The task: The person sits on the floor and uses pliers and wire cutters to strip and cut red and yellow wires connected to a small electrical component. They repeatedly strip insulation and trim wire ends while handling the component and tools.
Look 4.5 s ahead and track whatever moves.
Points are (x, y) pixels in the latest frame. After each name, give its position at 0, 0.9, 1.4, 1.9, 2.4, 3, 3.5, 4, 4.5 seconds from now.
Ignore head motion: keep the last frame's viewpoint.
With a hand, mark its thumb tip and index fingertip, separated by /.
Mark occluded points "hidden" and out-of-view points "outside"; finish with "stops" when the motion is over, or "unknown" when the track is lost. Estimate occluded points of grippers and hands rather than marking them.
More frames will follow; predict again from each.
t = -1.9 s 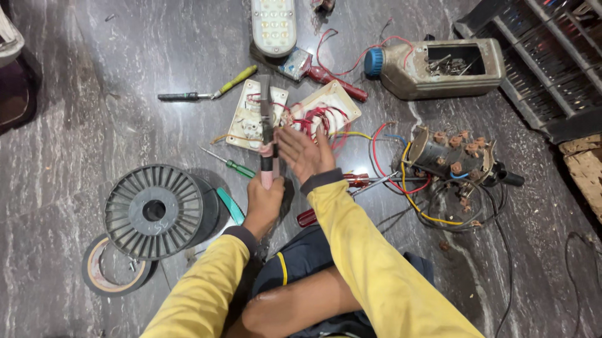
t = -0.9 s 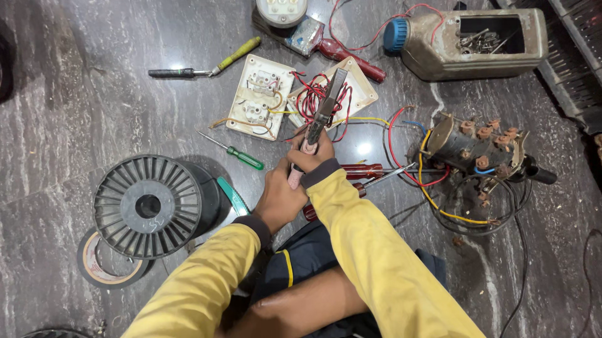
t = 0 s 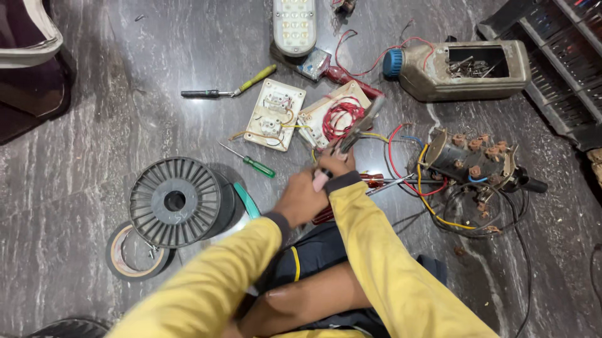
pink-handled pliers: (340, 152) (320, 147) (336, 146) (344, 137) (325, 132) (333, 136) (330, 138) (316, 153) (326, 166)
bundle of red wire: (341, 119) (341, 119) (341, 119) (341, 119) (341, 119) (341, 119) (341, 119) (341, 119) (362, 132)
left hand: (329, 184)/(319, 174) (309, 194)/(315, 180) (308, 188)/(312, 180) (316, 179)/(312, 175) (316, 174)/(316, 173) (317, 173)/(316, 173) (314, 179)/(311, 179) (294, 194)/(297, 168) (304, 208)/(308, 176)
right hand: (317, 154)/(326, 146) (297, 164)/(311, 146) (311, 153)/(325, 136) (315, 143)/(324, 131) (305, 141)/(320, 129) (311, 142)/(324, 130) (306, 145)/(318, 137) (344, 137)/(337, 148) (352, 139)/(353, 133)

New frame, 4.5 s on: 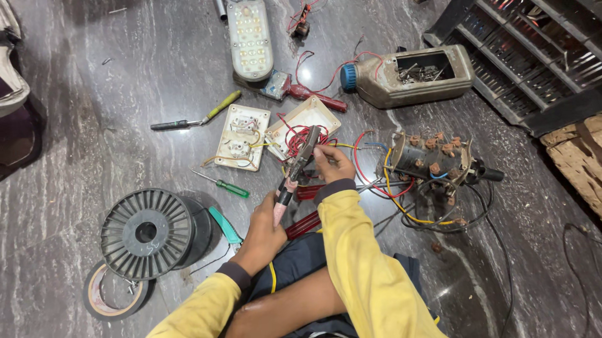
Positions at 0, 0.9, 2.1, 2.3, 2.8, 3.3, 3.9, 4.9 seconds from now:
pink-handled pliers: (293, 180) (288, 182) (300, 185) (299, 185) (287, 177) (305, 172) stops
bundle of red wire: (307, 144) (305, 158) (309, 166) (308, 166) (303, 157) (307, 147) (304, 145) (308, 146)
left hand: (275, 223)/(276, 191) (274, 226)/(276, 193) (286, 220)/(277, 184) (286, 218)/(277, 182) (279, 205)/(274, 187) (300, 200)/(290, 185) (288, 202)/(287, 192) (297, 200)/(287, 184)
right hand: (316, 152)/(317, 146) (312, 151)/(310, 150) (333, 161)/(330, 162) (334, 163)/(331, 164) (321, 150)/(318, 149) (317, 143)/(311, 139) (312, 138)/(311, 132) (283, 181)/(286, 180)

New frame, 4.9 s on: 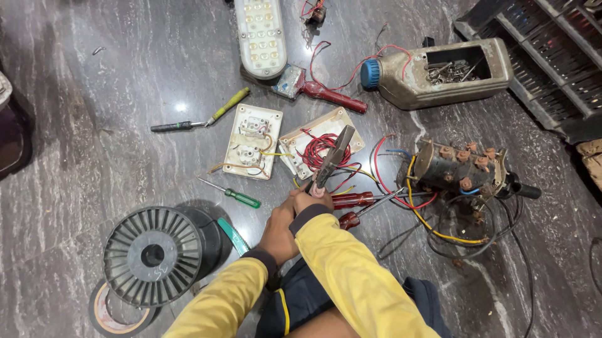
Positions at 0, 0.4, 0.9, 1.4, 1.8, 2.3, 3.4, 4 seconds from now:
pink-handled pliers: (320, 182) (323, 183) (317, 177) (301, 194) (305, 198) (303, 196) (312, 202) (313, 204)
bundle of red wire: (325, 152) (325, 152) (325, 152) (327, 157) (325, 156) (326, 160) (325, 180) (325, 180)
left hand: (316, 220)/(305, 201) (316, 218)/(307, 193) (308, 219)/(303, 212) (301, 235)/(294, 239) (304, 240)/(298, 246) (296, 242)/(293, 236) (301, 240)/(297, 219) (302, 243)/(299, 212)
right hand: (296, 190)/(300, 188) (298, 192)/(303, 188) (297, 191)/(297, 188) (334, 163)/(332, 156) (325, 165)/(326, 159) (328, 163)/(325, 162) (343, 170)/(342, 173) (343, 174)/(341, 175)

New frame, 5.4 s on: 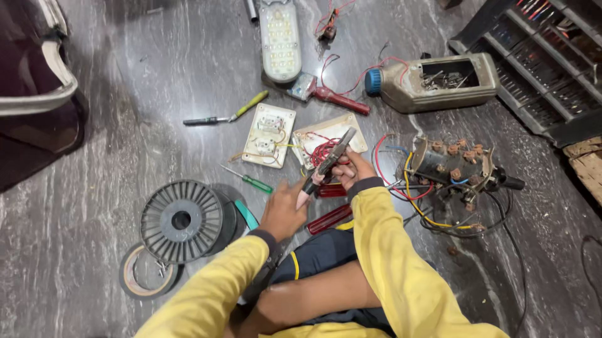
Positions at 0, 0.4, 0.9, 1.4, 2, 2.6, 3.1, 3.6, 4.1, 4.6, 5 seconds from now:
pink-handled pliers: (321, 173) (321, 170) (262, 140) (187, 142) stops
teal-handled wire stripper: (248, 218) (248, 218) (248, 218) (248, 218) (254, 213) (317, 168) (326, 165) (326, 174) (321, 177) (315, 179) (315, 179)
bundle of red wire: (326, 156) (328, 156) (336, 154) (324, 154) (324, 154) (327, 152) (333, 148) (338, 145) (335, 144) (332, 148) (331, 148)
left hand: (306, 202)/(307, 178) (314, 201)/(311, 183) (257, 164)/(251, 160) (189, 128)/(174, 126) (243, 253)/(263, 222) (305, 181)/(294, 177) (333, 177)/(335, 148) (334, 182)/(333, 150) (332, 180)/(327, 152) (317, 184)/(320, 152) (317, 183)/(319, 152)
right hand: (349, 144)/(344, 148) (355, 136)/(349, 142) (371, 135)/(362, 132) (342, 139)/(335, 130) (340, 139)/(335, 132) (341, 135)/(335, 130) (349, 134)/(345, 129) (346, 146)/(343, 141) (347, 141)/(342, 136) (337, 148)/(335, 142) (337, 151)/(335, 143)

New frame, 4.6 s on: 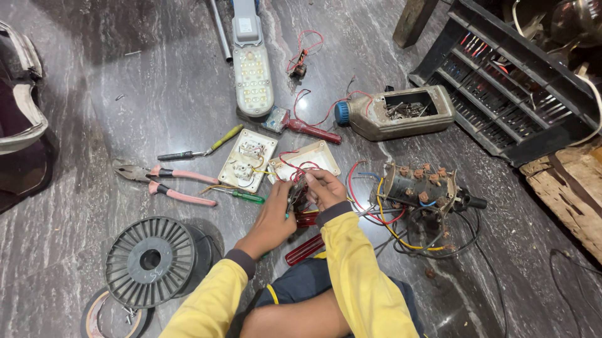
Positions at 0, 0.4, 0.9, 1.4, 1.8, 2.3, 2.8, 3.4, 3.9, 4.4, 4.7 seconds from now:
left hand: (290, 213)/(291, 182) (290, 213)/(291, 182) (291, 210)/(291, 180) (295, 212)/(294, 185) (298, 210)/(299, 187) (294, 213)/(291, 189) (289, 215)/(288, 192) (290, 219)/(288, 190) (292, 215)/(291, 189) (300, 207)/(293, 189) (294, 214)/(283, 200)

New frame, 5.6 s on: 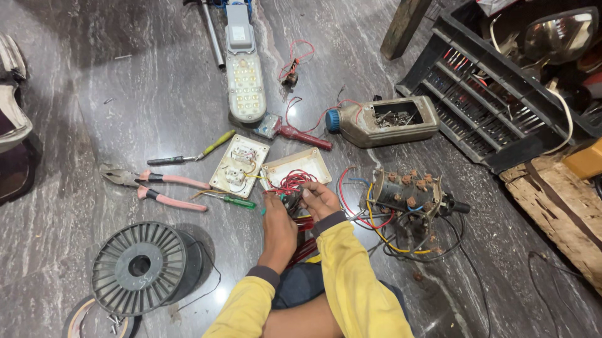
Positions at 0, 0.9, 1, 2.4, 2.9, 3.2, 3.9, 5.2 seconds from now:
teal-handled wire stripper: (284, 201) (281, 204) (281, 196) (290, 209) (292, 207) (291, 205) (292, 205) (238, 244)
bundle of red wire: (296, 182) (297, 183) (300, 180) (299, 179) (300, 178) (299, 178) (299, 177) (315, 182)
small green screwdriver: (231, 199) (231, 199) (203, 197) (183, 193) stops
left hand: (285, 216)/(277, 193) (285, 219)/(272, 191) (284, 221)/(272, 190) (295, 222)/(287, 188) (291, 220)/(290, 193) (295, 215)/(291, 188) (293, 216)/(291, 188) (260, 249)/(250, 227)
right hand: (304, 189)/(301, 182) (303, 189)/(299, 183) (300, 191)/(298, 185) (300, 186)/(299, 179) (302, 185)/(302, 178) (304, 182)/(300, 175) (303, 184)/(301, 178) (353, 180)/(352, 174)

